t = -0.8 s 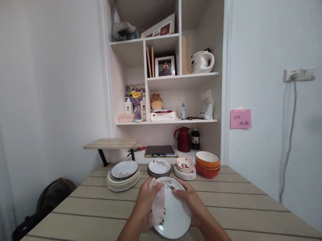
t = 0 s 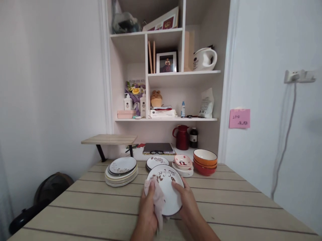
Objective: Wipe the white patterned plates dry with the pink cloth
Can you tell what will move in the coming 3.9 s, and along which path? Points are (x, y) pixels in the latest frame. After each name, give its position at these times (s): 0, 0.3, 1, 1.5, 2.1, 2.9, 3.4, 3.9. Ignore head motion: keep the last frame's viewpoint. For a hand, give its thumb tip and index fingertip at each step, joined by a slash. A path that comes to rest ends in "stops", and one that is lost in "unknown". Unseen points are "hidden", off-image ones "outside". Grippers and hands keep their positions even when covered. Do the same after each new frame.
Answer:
white floral-patterned plate: (165, 190) (161, 192) (171, 202) (167, 193) (166, 190) (172, 195) (167, 188) (171, 192)
pink cloth: (156, 198) (150, 197) (159, 202) (156, 199) (154, 191) (157, 192) (156, 191) (157, 189)
left hand: (155, 181)/(154, 179) (150, 180)/(151, 178) (160, 188)/(161, 182) (156, 184)/(159, 182) (157, 185)/(159, 180) (160, 185)/(163, 179) (158, 184)/(161, 178) (161, 187)/(163, 181)
right hand: (172, 181)/(175, 172) (171, 183)/(168, 177) (174, 185)/(171, 184) (174, 181)/(174, 177) (176, 181)/(172, 175) (178, 179)/(177, 174) (177, 179)/(176, 172) (180, 184)/(178, 180)

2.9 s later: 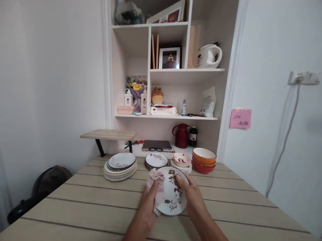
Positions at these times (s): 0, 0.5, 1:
white floral-patterned plate: (171, 191) (166, 184) (170, 188)

